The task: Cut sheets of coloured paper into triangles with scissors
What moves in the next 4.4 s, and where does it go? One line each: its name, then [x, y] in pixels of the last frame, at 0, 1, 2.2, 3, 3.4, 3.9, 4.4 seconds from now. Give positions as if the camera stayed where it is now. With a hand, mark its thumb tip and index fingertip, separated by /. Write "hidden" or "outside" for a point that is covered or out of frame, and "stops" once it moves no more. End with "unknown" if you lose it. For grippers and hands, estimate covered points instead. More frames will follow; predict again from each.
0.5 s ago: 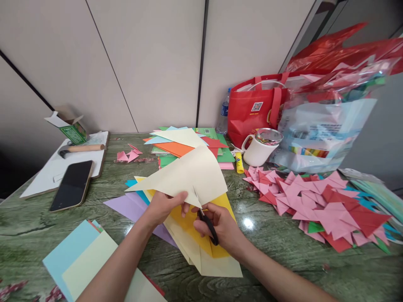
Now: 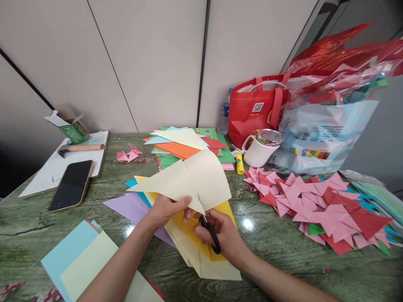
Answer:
cream paper sheet (triangle): [183, 180] [185, 181] [187, 184] [186, 184] [181, 169] [171, 163] [185, 171]
left hand: [194, 198]/[189, 212] [196, 200]/[188, 215] [198, 204]/[192, 223] [198, 204]/[192, 222] [190, 191]/[190, 195] [182, 188]/[181, 184] [195, 198]/[192, 208]
right hand: [193, 232]/[196, 222] [196, 236]/[199, 227] [197, 233]/[196, 221] [197, 230]/[198, 222] [197, 226]/[201, 218] [201, 234]/[197, 208] [199, 234]/[196, 216]

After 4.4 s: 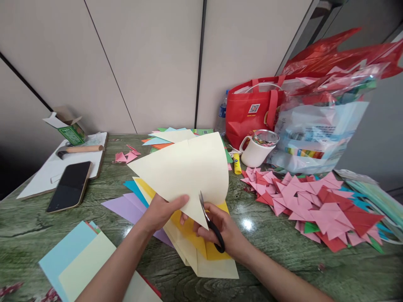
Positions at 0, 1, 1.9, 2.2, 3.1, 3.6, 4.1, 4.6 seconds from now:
black-handled scissors: [210, 222] [215, 226] [216, 228] [216, 229] [217, 231] [218, 234] stops
left hand: [192, 198]/[189, 208] [196, 201]/[196, 212] [198, 201]/[198, 214] [196, 199]/[198, 207] [195, 198]/[193, 212] stops
right hand: [196, 233]/[194, 215] [197, 225]/[197, 219] [197, 227]/[198, 218] [197, 225]/[199, 218] [199, 223]/[200, 211] stops

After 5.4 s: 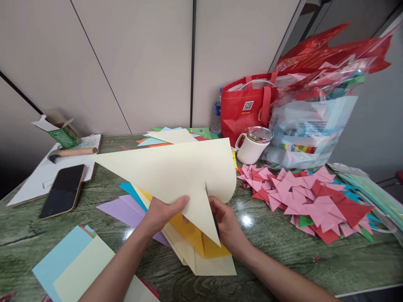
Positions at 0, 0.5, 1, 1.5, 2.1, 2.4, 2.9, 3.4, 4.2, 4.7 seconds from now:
cream paper sheet (triangle): [178, 175] [178, 175] [177, 176] [177, 177] [177, 178] [177, 178] [179, 180] [180, 181] [181, 181] [185, 183]
left hand: [188, 196]/[187, 196] [189, 198]/[187, 201] [190, 198]/[188, 201] [189, 199]/[187, 197] [184, 191]/[179, 178] [186, 193]/[180, 177] [189, 196]/[185, 180] [188, 196]/[187, 181] [188, 196]/[189, 186] [181, 186]/[178, 172]
right hand: [195, 220]/[197, 208] [195, 223]/[198, 208] [196, 223]/[197, 208] [195, 223]/[198, 210] [196, 219]/[197, 203] [199, 214]/[198, 200] [199, 214]/[198, 199] [199, 214]/[198, 198] [198, 215]/[199, 203] [200, 214]/[201, 204]

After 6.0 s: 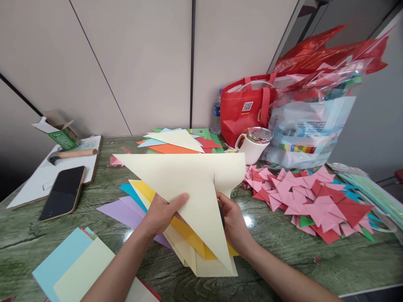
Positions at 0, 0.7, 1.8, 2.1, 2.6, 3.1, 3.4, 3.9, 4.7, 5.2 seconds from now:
black-handled scissors: [221, 211] [221, 212] [223, 202] [223, 202] [223, 202] [224, 206] [224, 207] [227, 204] [227, 205] [227, 199]
cream paper sheet (triangle): [188, 189] [188, 189] [193, 195] [193, 195] [193, 195] [193, 195] [193, 195] [197, 199] [196, 202] [198, 202]
left hand: [187, 195]/[188, 186] [188, 195]/[186, 182] [191, 199]/[191, 188] [191, 199]/[192, 189] [191, 200]/[192, 190] [191, 199]/[190, 184] [191, 199]/[192, 187] [194, 203]/[195, 192] [190, 194]/[189, 180] [190, 195]/[191, 188]
right hand: [203, 210]/[203, 194] [203, 210]/[204, 198] [207, 204]/[210, 192] [207, 205]/[210, 194] [207, 206]/[211, 195] [207, 207]/[211, 195] [207, 207]/[211, 195] [210, 201]/[213, 187] stops

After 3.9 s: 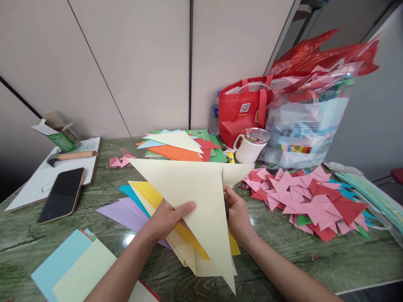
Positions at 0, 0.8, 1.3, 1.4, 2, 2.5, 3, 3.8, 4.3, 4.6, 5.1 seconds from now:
black-handled scissors: [225, 204] [225, 204] [225, 198] [225, 198] [226, 195] [228, 193] [227, 195] [215, 192] [207, 141] [185, 224] [204, 204]
cream paper sheet (triangle): [196, 199] [195, 202] [198, 202] [198, 202] [199, 203] [201, 205] [200, 205] [176, 179] [175, 143] stops
cream paper strip: hidden hidden hidden hidden hidden [235, 173] [232, 173] [224, 202] stops
yellow paper sheet: [186, 233] [186, 233] [186, 233] [186, 233] [186, 233] [186, 233] [186, 233] [186, 233] [186, 233] [186, 233] [178, 202]
left hand: [193, 203]/[194, 192] [189, 194]/[188, 181] [190, 195]/[191, 188] [190, 195]/[191, 190] [190, 196]/[191, 188] [191, 198]/[191, 183] [190, 198]/[189, 181] [171, 180]/[171, 175] [177, 188]/[175, 176] [157, 182]/[154, 173] [140, 181]/[148, 185]
right hand: [209, 201]/[212, 187] [209, 201]/[211, 188] [209, 200]/[212, 190] [209, 201]/[212, 190] [209, 201]/[213, 190] [212, 198]/[215, 187] [211, 199]/[215, 186] [203, 195]/[208, 187] [198, 142]/[202, 139] [181, 231]/[181, 216] [199, 207]/[199, 206]

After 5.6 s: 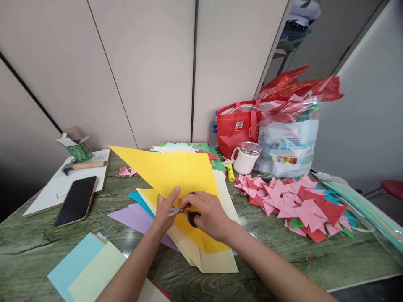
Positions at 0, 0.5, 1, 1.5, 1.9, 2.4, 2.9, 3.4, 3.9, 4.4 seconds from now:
black-handled scissors: [187, 212] [225, 188] [211, 206] [203, 196] [205, 196] [203, 218] stops
yellow paper sheet: [178, 175] [182, 177] [144, 164] [156, 170] [157, 167] [144, 165] [159, 161] [162, 162] stops
left hand: [174, 184]/[180, 181] [185, 190]/[182, 180] [168, 178]/[163, 171] [182, 187]/[180, 182] [181, 186]/[179, 184] [170, 180]/[169, 182] [183, 186]/[183, 195] [185, 188]/[186, 198] [186, 189]/[185, 193] [185, 189]/[185, 194]
right hand: [191, 210]/[181, 209] [215, 188]/[221, 185] [201, 212]/[203, 206] [187, 194]/[200, 187] [191, 197]/[202, 188] [191, 227]/[190, 216] [196, 225]/[191, 218] stops

